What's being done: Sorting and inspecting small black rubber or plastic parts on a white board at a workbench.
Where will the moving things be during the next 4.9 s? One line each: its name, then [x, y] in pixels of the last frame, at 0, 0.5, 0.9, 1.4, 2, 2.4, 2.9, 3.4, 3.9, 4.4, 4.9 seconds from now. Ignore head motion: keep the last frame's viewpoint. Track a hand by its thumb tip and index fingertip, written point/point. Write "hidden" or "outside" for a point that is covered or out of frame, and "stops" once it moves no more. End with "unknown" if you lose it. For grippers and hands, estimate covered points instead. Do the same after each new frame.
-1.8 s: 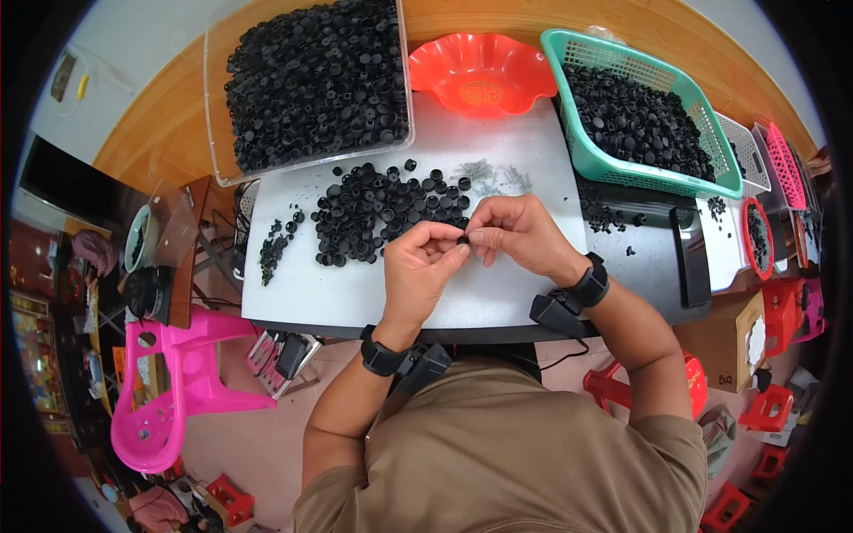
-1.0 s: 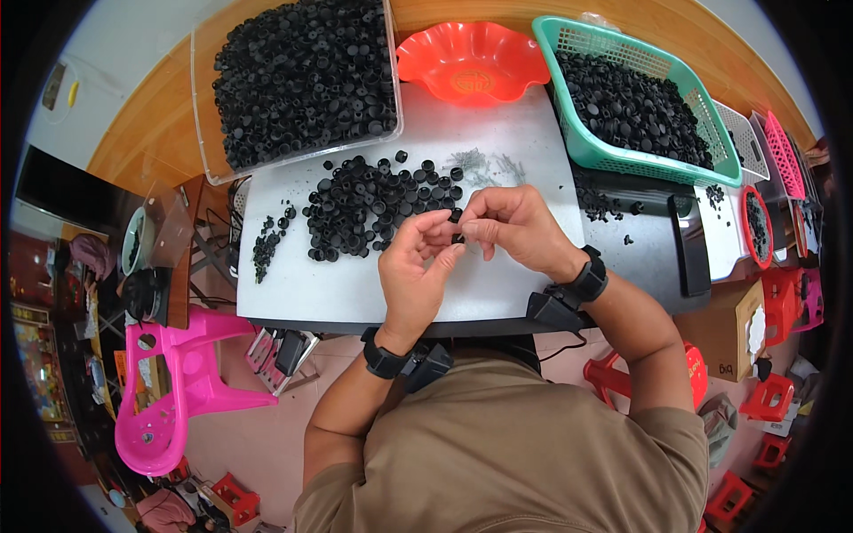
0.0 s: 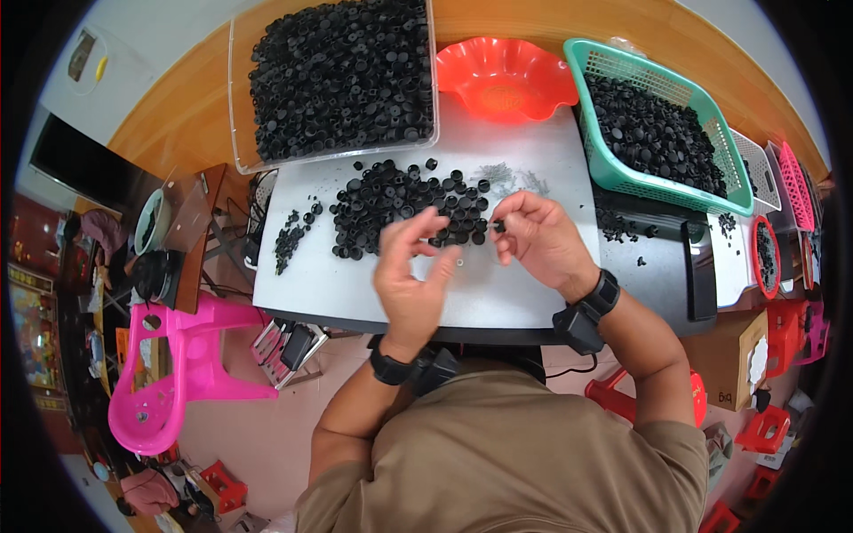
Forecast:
small black plastic insert with wire: [500, 227] [501, 211] [496, 216] [493, 217] [487, 228] [482, 235] hidden hidden hidden hidden hidden
round black plastic cap: hidden hidden [426, 239] [474, 237] [460, 229] [465, 236] [470, 236] [472, 235] stops
left hand: [454, 247]/[432, 210] [432, 251]/[425, 231] [427, 249]/[423, 236] [471, 246]/[472, 233] [458, 237]/[459, 214] [458, 247]/[459, 219] [456, 242]/[462, 219] [463, 244]/[466, 221] [469, 245]/[470, 221] stops
right hand: [509, 219]/[496, 215] [513, 205]/[504, 204] [508, 217]/[499, 210] [501, 217]/[491, 211] [501, 228]/[494, 216] [488, 242]/[485, 234] [485, 241]/[481, 235] [487, 238]/[488, 228] [490, 240]/[488, 229] [490, 241]/[488, 230] [489, 247]/[489, 239]

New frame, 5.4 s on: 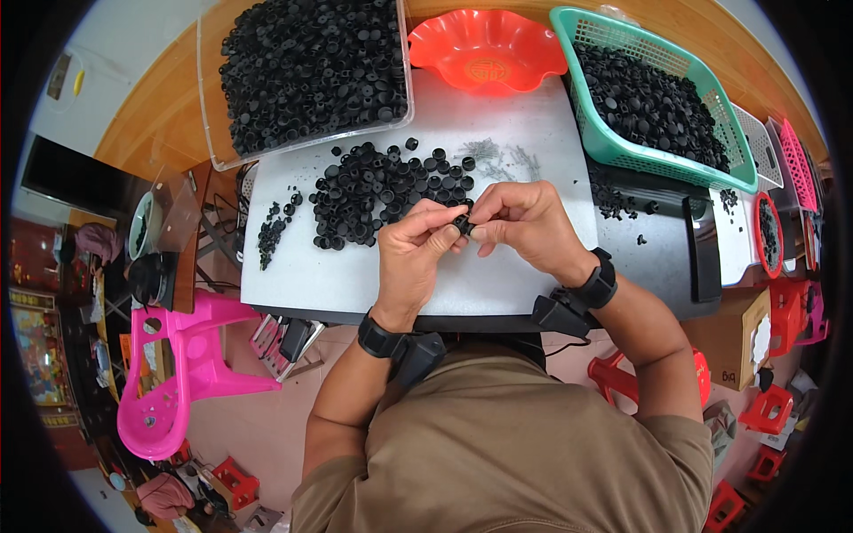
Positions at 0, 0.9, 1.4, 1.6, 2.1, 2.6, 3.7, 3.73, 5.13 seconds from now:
round black plastic cap: [462, 224] [461, 224] [473, 207] [584, 116] hidden hidden hidden hidden hidden
left hand: [458, 230]/[462, 207] [456, 227]/[462, 211] [456, 213]/[466, 201] [429, 233]/[439, 223] [414, 253]/[415, 246] [388, 251]/[390, 245] [437, 193]/[444, 185] [445, 188]/[452, 180] [478, 183]/[477, 171]
right hand: [475, 229]/[477, 225] [470, 228]/[480, 222] [479, 221]/[470, 203] [588, 133]/[586, 113] [513, 187]/[510, 179] [523, 163]/[525, 161] [515, 180]/[509, 177] [514, 178]/[507, 175] [501, 189]/[504, 174]

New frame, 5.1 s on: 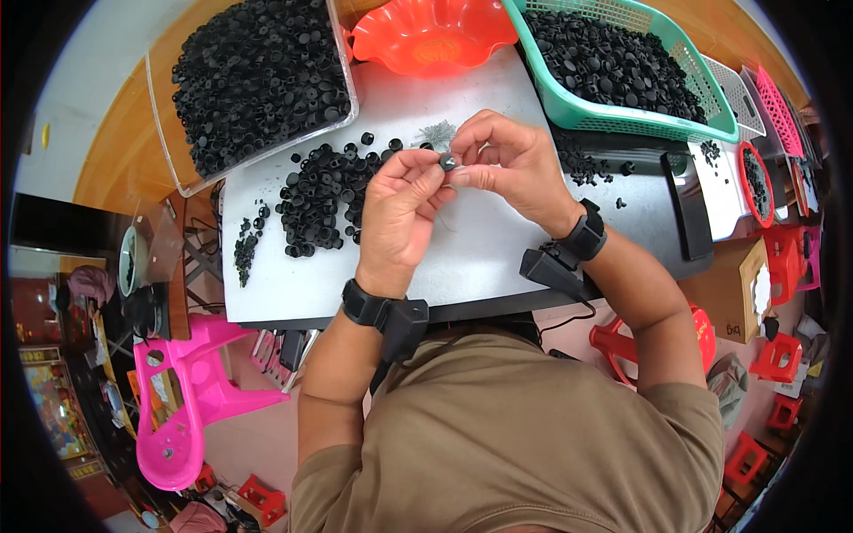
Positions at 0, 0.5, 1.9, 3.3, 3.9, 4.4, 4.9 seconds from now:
small black plastic insert with wire: [448, 163] [455, 168] [446, 185] [445, 189] hidden hidden hidden
left hand: [433, 167]/[431, 156] [429, 174]/[445, 168] [428, 202]/[419, 186] [419, 201]/[426, 178] [416, 199]/[425, 177] [424, 203]/[427, 180] [424, 200]/[430, 178]
right hand: [458, 170]/[459, 154] [458, 183]/[444, 167] [450, 193]/[446, 181] [444, 201]/[447, 188] [446, 192]/[443, 187] stops

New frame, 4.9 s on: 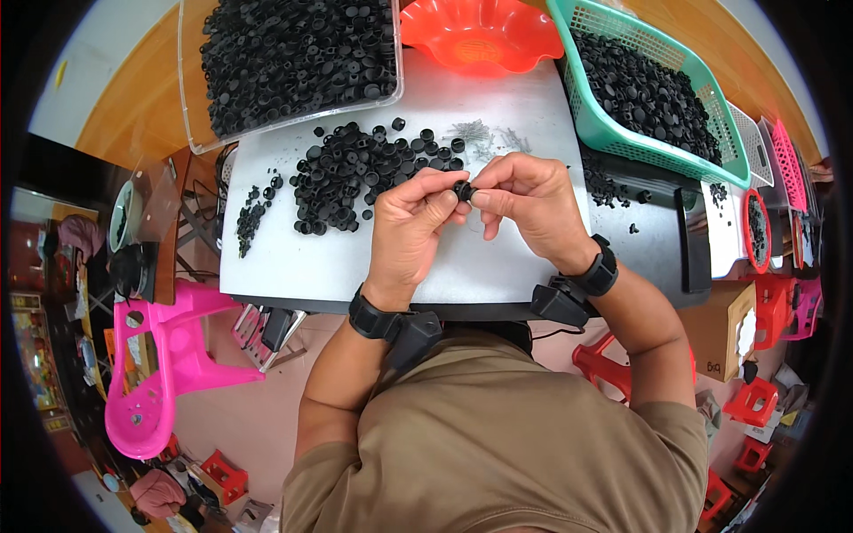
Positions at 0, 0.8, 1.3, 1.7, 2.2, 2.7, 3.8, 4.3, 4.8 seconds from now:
left hand: [453, 197]/[463, 175] [459, 200]/[466, 180] [449, 185]/[457, 167] [378, 227]/[382, 216] [365, 242]/[365, 234] [368, 207]/[367, 193] [429, 215]/[433, 196] [432, 212]/[441, 198] [433, 202]/[450, 204]
right hand: [479, 194]/[477, 189] [473, 196]/[478, 183] [468, 196]/[468, 177] [639, 95]/[637, 81] [490, 179]/[492, 179] [513, 170]/[511, 168] [455, 211]/[455, 212] [455, 206]/[459, 199] [457, 209]/[451, 196]

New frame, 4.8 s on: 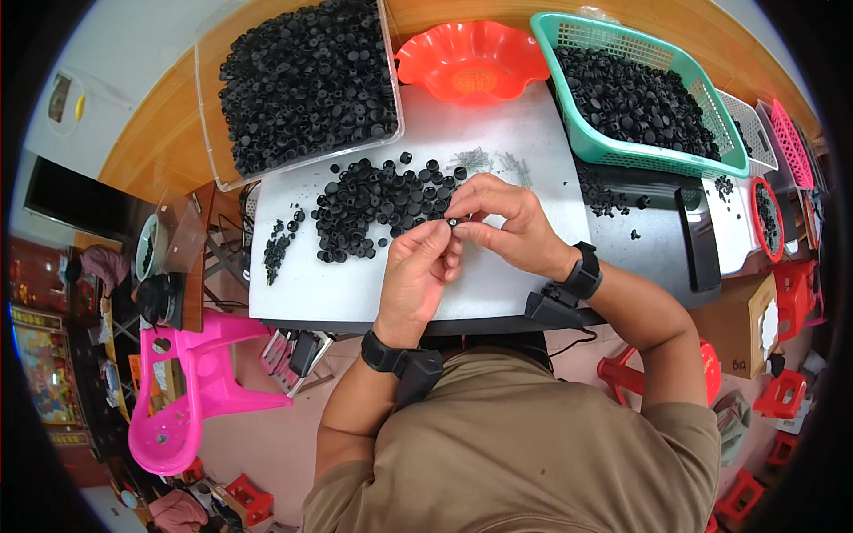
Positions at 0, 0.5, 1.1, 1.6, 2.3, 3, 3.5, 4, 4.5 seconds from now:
small black plastic insert with wire: [453, 221] [478, 190] [479, 181] [466, 201] [455, 229] [458, 234] hidden hidden hidden
round black plastic cap: hidden hidden hidden [432, 230] [437, 235] [444, 237] [446, 233] [448, 235] [448, 228]
left hand: [440, 227]/[455, 227] [415, 216]/[439, 215] [431, 251]/[423, 231] [433, 242]/[426, 227] [433, 246]/[435, 226] [437, 245]/[442, 225] [437, 241]/[443, 226] [447, 245]/[449, 225] [439, 236]/[449, 218]
right hand: [462, 232]/[455, 220] [480, 206]/[477, 191] [482, 190]/[473, 181] [475, 207]/[461, 202] [467, 238]/[458, 225] [464, 244]/[456, 231] [463, 234]/[458, 229] [463, 237]/[461, 235] [467, 224]/[465, 220]

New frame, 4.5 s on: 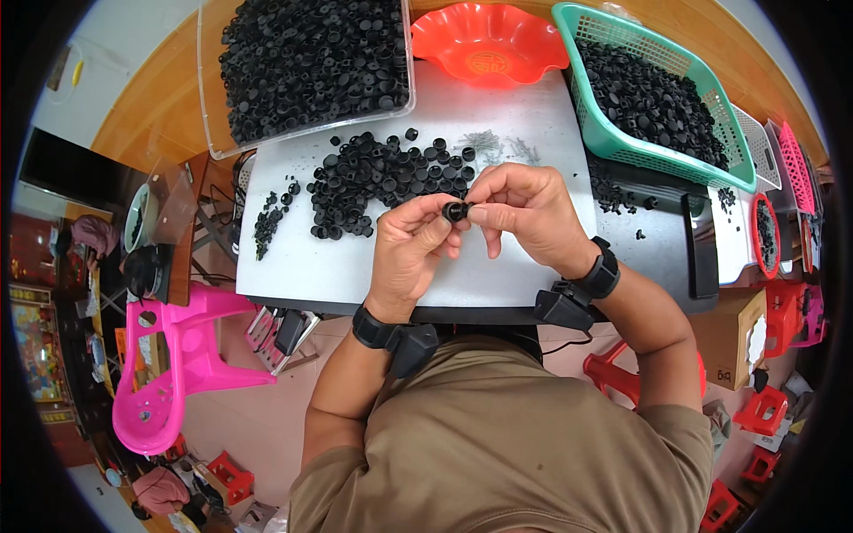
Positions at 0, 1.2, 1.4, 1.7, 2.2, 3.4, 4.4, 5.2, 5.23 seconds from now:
left hand: [445, 218]/[456, 200] [453, 219]/[459, 198] [458, 219]/[463, 196] [461, 220]/[465, 200] [458, 222]/[465, 203] [400, 227]/[409, 219] [375, 222]/[370, 209] [394, 187]/[393, 180] [390, 188]/[389, 182]
right hand: [476, 208]/[473, 203] [475, 211]/[473, 210] [476, 211]/[476, 211] [477, 212]/[481, 214] [477, 217]/[481, 214] [655, 105]/[655, 89] [513, 188]/[504, 177] stops

